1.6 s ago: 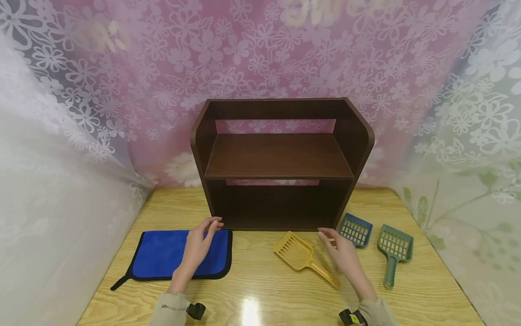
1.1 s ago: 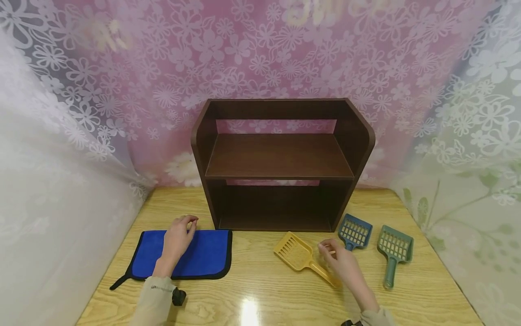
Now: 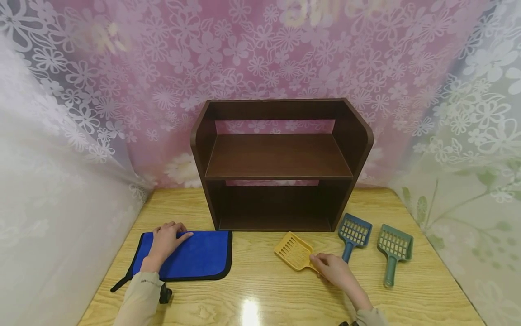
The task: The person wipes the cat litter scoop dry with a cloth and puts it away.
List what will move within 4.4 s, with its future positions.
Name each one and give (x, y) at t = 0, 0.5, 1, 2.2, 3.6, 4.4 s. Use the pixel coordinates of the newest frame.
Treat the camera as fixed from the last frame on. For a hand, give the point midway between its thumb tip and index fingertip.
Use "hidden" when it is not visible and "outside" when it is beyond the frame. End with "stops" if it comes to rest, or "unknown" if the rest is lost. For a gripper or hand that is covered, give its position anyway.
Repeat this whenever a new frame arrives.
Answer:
blue cloth with black trim: (182, 254) (184, 255) (186, 256) (184, 252) (215, 251) (221, 249)
yellow litter scoop: (300, 256) (300, 255) (300, 254) (303, 251) (301, 240) (291, 241)
left hand: (195, 233) (194, 234) (190, 230) (186, 223) (216, 222) (252, 225)
right hand: (317, 262) (317, 261) (317, 263) (320, 260) (318, 249) (307, 246)

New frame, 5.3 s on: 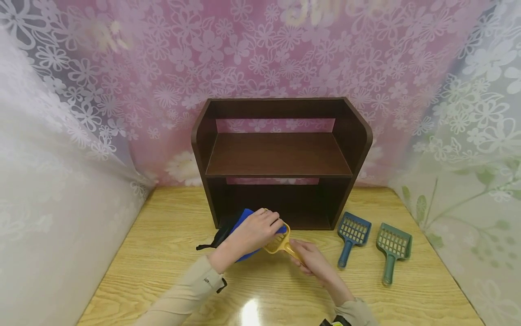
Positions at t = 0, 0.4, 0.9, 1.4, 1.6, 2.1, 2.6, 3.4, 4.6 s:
blue cloth with black trim: (243, 235) (240, 228) (243, 233) (241, 223) (243, 221) (246, 219) (250, 219) (243, 234) (246, 244)
yellow litter scoop: (281, 244) (283, 241) (282, 236) (282, 232) (283, 233) (286, 231) (285, 229) (283, 234) (293, 229)
left hand: (284, 226) (291, 226) (279, 213) (286, 214) (292, 220) (292, 230) (284, 236) (273, 212) (264, 213)
right hand: (293, 244) (294, 242) (294, 242) (294, 237) (295, 238) (299, 237) (300, 236) (298, 241) (311, 237)

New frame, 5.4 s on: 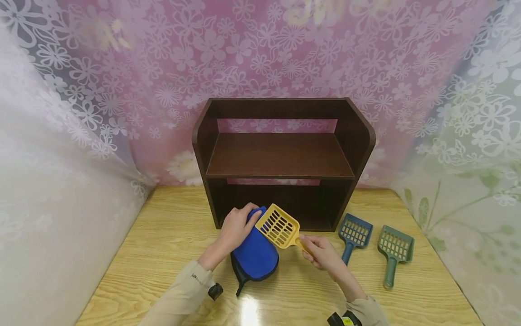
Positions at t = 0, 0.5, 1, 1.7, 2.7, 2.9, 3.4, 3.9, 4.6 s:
blue cloth with black trim: (255, 248) (255, 244) (256, 246) (250, 245) (244, 236) (244, 234) (261, 226) (246, 232) (255, 237)
yellow litter scoop: (285, 232) (282, 235) (286, 231) (286, 235) (284, 237) (283, 238) (274, 243) (280, 239) (290, 232)
left hand: (266, 211) (271, 203) (270, 209) (271, 210) (280, 211) (284, 213) (296, 221) (285, 215) (273, 202)
right hand: (303, 241) (300, 243) (305, 239) (310, 244) (306, 242) (305, 243) (297, 246) (302, 244) (314, 241)

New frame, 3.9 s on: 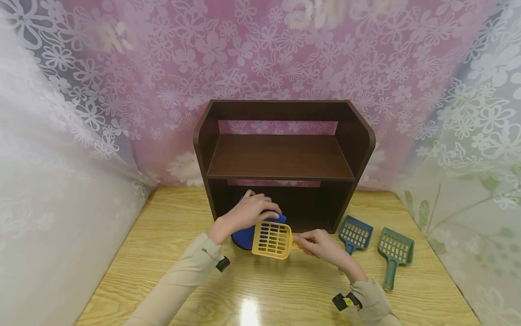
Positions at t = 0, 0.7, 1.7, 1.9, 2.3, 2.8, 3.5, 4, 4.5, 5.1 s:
blue cloth with black trim: (247, 233) (256, 238) (271, 236) (275, 237) (278, 239) (287, 248) (278, 243) (261, 235) (260, 242) (253, 247)
yellow litter scoop: (280, 240) (290, 233) (298, 222) (297, 220) (295, 219) (296, 214) (291, 223) (293, 234) (297, 224) (284, 217)
left hand: (285, 216) (273, 203) (268, 206) (270, 207) (272, 211) (280, 220) (270, 211) (260, 204) (261, 208) (260, 214)
right hand: (302, 245) (313, 242) (314, 233) (312, 234) (307, 234) (308, 230) (304, 235) (309, 246) (312, 237) (303, 229)

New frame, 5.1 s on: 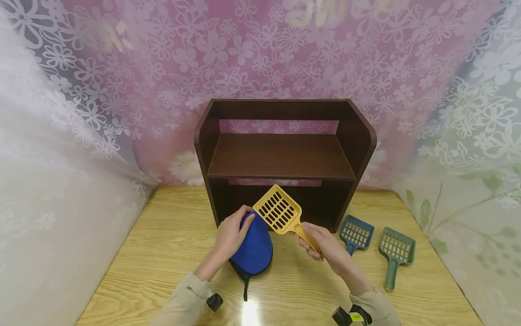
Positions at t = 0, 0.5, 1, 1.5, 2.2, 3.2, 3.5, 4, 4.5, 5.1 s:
blue cloth with black trim: (253, 246) (246, 248) (242, 250) (241, 251) (241, 251) (241, 252) (241, 253) (242, 252) (247, 251) (249, 253)
yellow litter scoop: (285, 216) (279, 192) (270, 166) (257, 150) (240, 145) (233, 146) stops
left hand: (260, 213) (257, 218) (253, 220) (252, 221) (252, 221) (253, 222) (253, 223) (254, 223) (261, 225) (263, 227)
right hand: (303, 228) (298, 205) (284, 180) (266, 162) (249, 152) (244, 154) (243, 155) (266, 155) (307, 178) (343, 208)

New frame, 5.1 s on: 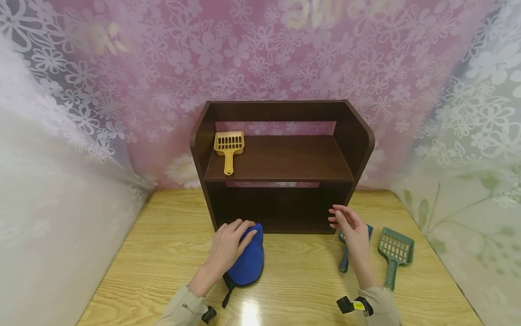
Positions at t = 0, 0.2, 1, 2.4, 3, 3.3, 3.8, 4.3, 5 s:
blue cloth with black trim: (247, 256) (247, 256) (247, 256) (247, 256) (246, 254) (246, 255) (246, 255) (244, 255) (241, 236)
blue litter scoop: (350, 243) (350, 243) (350, 243) (360, 245) (353, 251) (345, 253) (329, 249) (309, 235) (289, 228)
left hand: (262, 230) (262, 230) (262, 230) (262, 229) (261, 228) (261, 227) (261, 228) (260, 227) (262, 207)
right hand: (341, 210) (352, 218) (363, 248) (370, 252) (368, 265) (360, 266) (344, 260) (327, 245) (307, 235)

